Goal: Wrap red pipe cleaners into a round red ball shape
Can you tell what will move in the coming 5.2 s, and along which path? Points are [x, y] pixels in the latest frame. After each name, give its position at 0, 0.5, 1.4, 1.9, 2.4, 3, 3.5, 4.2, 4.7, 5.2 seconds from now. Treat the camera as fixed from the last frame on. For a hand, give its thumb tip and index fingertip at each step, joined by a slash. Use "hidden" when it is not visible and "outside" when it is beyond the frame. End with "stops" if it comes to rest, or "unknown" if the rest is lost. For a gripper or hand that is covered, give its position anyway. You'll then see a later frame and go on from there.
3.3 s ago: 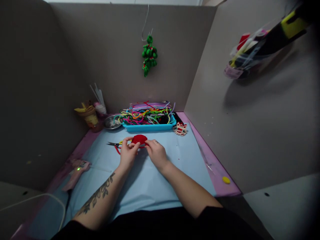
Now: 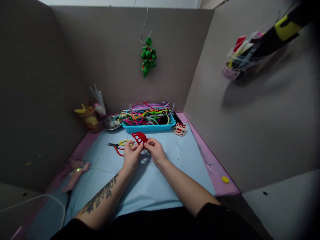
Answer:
left hand: [143, 144]/[134, 142] [137, 140]/[132, 139] [137, 141]/[136, 139] [138, 142]/[135, 142] [143, 148]/[137, 136] [142, 145]/[136, 143] [140, 143]/[136, 144] [141, 144]/[134, 144] [141, 144]/[135, 145] [141, 143]/[134, 141]

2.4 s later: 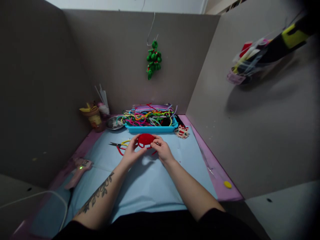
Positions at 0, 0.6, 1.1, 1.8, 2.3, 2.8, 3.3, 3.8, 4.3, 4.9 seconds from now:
left hand: [145, 149]/[140, 137] [144, 146]/[138, 144] [143, 144]/[138, 145] [143, 145]/[137, 144] [143, 145]/[137, 145] [143, 144]/[136, 141] [141, 142]/[135, 141] [145, 145]/[140, 141] [142, 146]/[133, 138] [143, 144]/[136, 137]

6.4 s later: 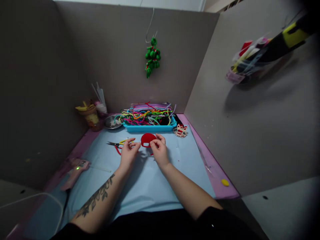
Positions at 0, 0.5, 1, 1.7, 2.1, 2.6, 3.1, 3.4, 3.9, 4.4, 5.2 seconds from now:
red woven pipe cleaner ball: [148, 140] [143, 142] [142, 143] [144, 142] [142, 142] [141, 142] [142, 142] [140, 141] [137, 139] [142, 141] [143, 142]
left hand: [142, 143]/[136, 139] [142, 144]/[137, 139] [142, 143]/[135, 138] [142, 143]/[137, 138] [141, 143]/[135, 138] [142, 143]/[135, 137] [142, 143]/[135, 137] [141, 143]/[134, 137] [136, 140]/[129, 137] [142, 143]/[136, 139] [142, 143]/[137, 139]
right hand: [152, 142]/[150, 144] [148, 145]/[147, 146] [156, 143]/[152, 144] [149, 144]/[149, 144] [148, 146]/[147, 145] [152, 144]/[149, 145] [148, 147]/[146, 148] [150, 148]/[147, 141] [153, 142]/[152, 145] [148, 145]/[147, 145] [149, 146]/[147, 146]

